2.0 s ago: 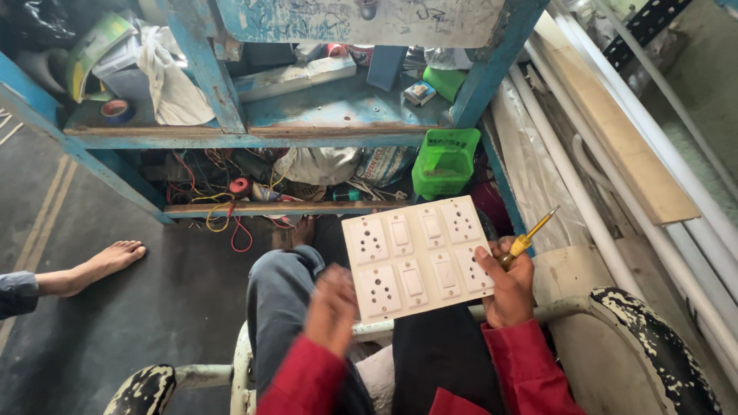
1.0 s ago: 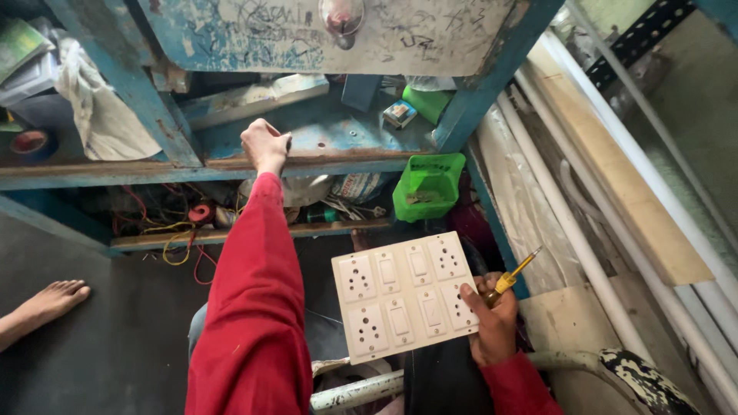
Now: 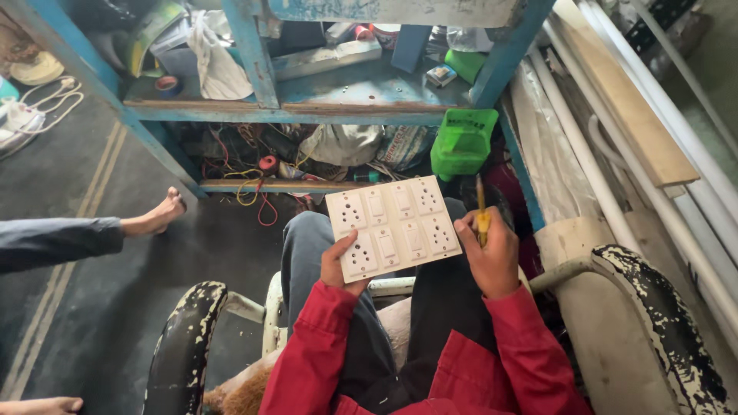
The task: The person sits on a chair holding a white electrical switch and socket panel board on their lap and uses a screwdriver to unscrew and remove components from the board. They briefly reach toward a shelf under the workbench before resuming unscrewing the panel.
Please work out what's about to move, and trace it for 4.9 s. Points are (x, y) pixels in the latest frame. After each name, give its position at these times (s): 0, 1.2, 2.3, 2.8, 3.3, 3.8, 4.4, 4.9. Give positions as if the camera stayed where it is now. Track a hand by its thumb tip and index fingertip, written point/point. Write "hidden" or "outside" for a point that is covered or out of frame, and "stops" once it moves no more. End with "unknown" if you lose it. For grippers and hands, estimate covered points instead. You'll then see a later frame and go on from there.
yellow screwdriver: (482, 213) (408, 238) (407, 232) stops
white rocker switch module: (386, 247) (397, 243) stops
left hand: (352, 233)/(371, 219) (374, 244)/(384, 227) (373, 253)/(382, 227) (376, 254)/(385, 228) (379, 254)/(392, 232) (373, 254)/(377, 223) stops
right hand: (458, 221)/(470, 224) (393, 258)/(411, 245) (395, 253)/(411, 233) (396, 251)/(411, 231) stops

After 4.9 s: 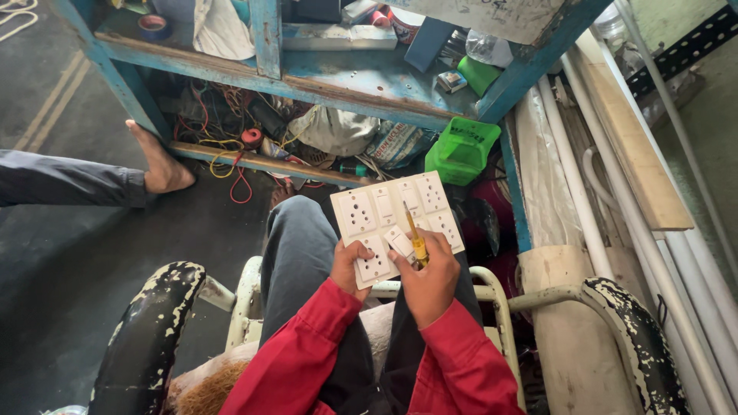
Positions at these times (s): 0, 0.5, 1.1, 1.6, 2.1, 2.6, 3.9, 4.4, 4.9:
yellow screwdriver: (416, 237) (419, 232) (415, 241) (407, 246) (404, 256) (405, 258) (399, 249) stops
white rocker switch module: (400, 242) (401, 239) (399, 258) (395, 260) (394, 264) (393, 266) (391, 258) stops
left hand: (367, 254)/(379, 225) (362, 252)/(369, 216) (358, 248)/(373, 224) (357, 240)/(372, 224) (356, 246)/(368, 223) stops
right hand: (393, 254)/(412, 232) (397, 248)/(411, 227) (413, 273)/(397, 241) (409, 265)/(389, 244) (409, 266)/(388, 255) (409, 270)/(388, 256) (379, 260)/(407, 249) (386, 261)/(406, 246) (387, 261)/(405, 247)

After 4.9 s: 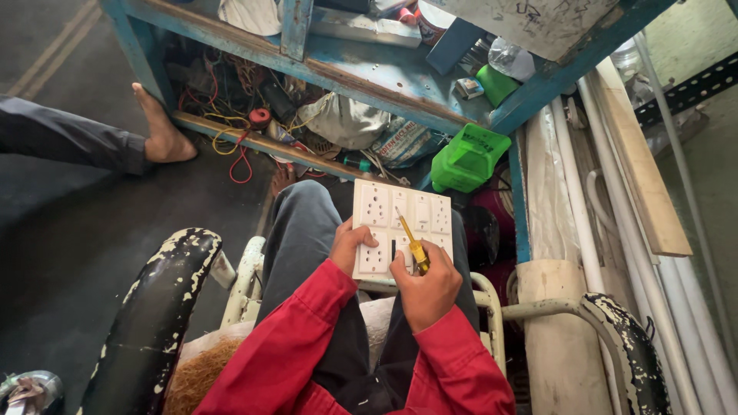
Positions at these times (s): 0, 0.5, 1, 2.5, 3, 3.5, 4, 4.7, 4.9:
left hand: (370, 240)/(382, 218) (370, 239)/(382, 215) (371, 239)/(382, 215) (373, 238)/(383, 213) (373, 237)/(383, 213) (374, 237)/(383, 212) (373, 237)/(382, 213) (392, 247)/(360, 206) (394, 250)/(363, 210)
right hand: (399, 254)/(418, 242) (402, 252)/(420, 242) (406, 249)/(418, 240) (404, 248)/(415, 241) (401, 246)/(413, 242) (398, 249)/(410, 244) (394, 251)/(408, 242) (399, 268)/(399, 244) (396, 272)/(403, 248)

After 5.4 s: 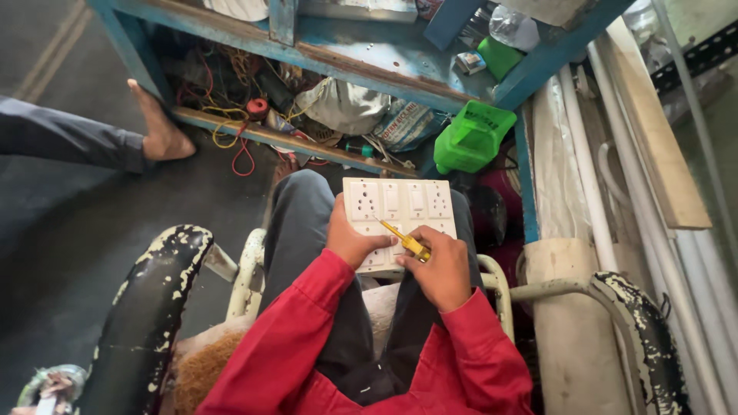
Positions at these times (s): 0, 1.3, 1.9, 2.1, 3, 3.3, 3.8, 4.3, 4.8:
white switch and socket panel: (399, 225) (403, 216) (404, 214) (400, 213) (392, 234) (387, 232) (368, 212) (373, 216) (373, 216)
yellow screwdriver: (407, 241) (422, 228) (462, 216) (458, 215) (454, 223) (441, 160) (383, 20) (376, 26) (390, 20)
white rocker switch module: (394, 250) (395, 239) (397, 235) (394, 234) (377, 251) (372, 251) hidden hidden hidden
left hand: (395, 239)/(365, 197) (397, 222)/(367, 193) (397, 219)/(366, 194) (393, 216)/(362, 191) (373, 234)/(336, 197) (368, 231)/(330, 193) (349, 223)/(308, 183) (350, 220)/(313, 189) (347, 224)/(313, 194)
right hand: (397, 258)/(408, 241) (396, 255)/(431, 226) (440, 224)/(463, 217) (437, 225)/(459, 213) (446, 225)/(440, 231) (431, 168)/(431, 172) (371, 30)/(371, 16) (374, 32)/(370, 30) (381, 28)/(381, 16)

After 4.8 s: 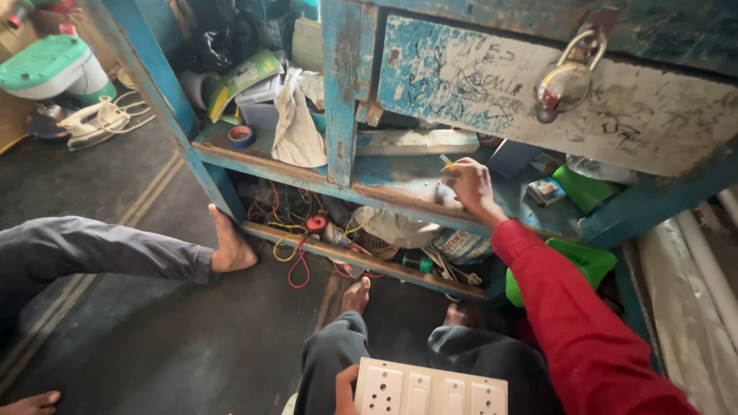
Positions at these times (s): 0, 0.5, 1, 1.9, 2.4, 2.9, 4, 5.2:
white switch and socket panel: (431, 398) outside outside outside outside outside outside outside
yellow screwdriver: (450, 168) (449, 197) hidden hidden hidden hidden hidden hidden
left hand: (398, 407)/(360, 357) outside/(351, 372) outside/(377, 391) outside outside outside outside outside
right hand: (440, 175)/(440, 165) (429, 211)/(431, 209) outside/(458, 407) outside outside outside outside outside

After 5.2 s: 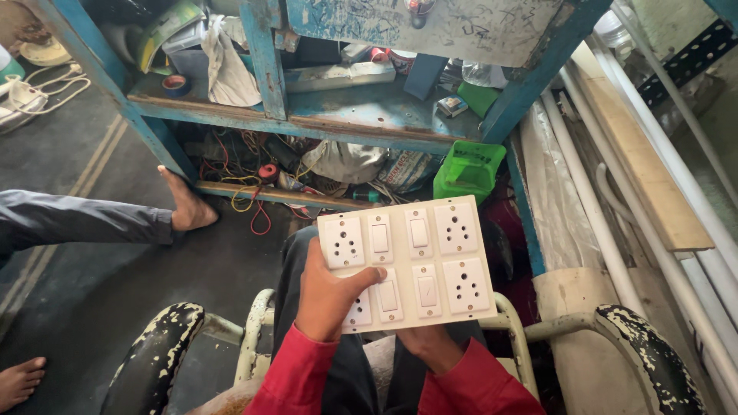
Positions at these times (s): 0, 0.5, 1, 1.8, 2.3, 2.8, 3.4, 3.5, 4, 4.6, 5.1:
white switch and socket panel: (405, 265) (411, 271) (413, 272) (411, 274) (408, 268) (390, 244) (387, 244) (386, 246) (383, 243) (389, 243) (392, 244)
white rocker switch module: (389, 295) (391, 301) (393, 303) (389, 305) (388, 299) (382, 269) (378, 269) (379, 271) (376, 269) (380, 270) (383, 272)
left hand: (380, 270)/(351, 237) (385, 276)/(356, 240) (387, 280)/(358, 238) (385, 282)/(360, 236) (383, 277)/(356, 233) (374, 249)/(334, 220) (359, 244)/(332, 228) (371, 252)/(335, 226) (367, 253)/(331, 233) (371, 254)/(338, 234) (374, 253)/(339, 234)
right hand: (390, 304)/(390, 275) (402, 287)/(394, 258) (410, 287)/(401, 254) (404, 291)/(398, 259) (399, 296)/(395, 263) (393, 254)/(365, 245) (386, 257)/(357, 250) (386, 257)/(357, 250) (390, 257)/(364, 248) (397, 260)/(368, 251) (398, 258)/(372, 247)

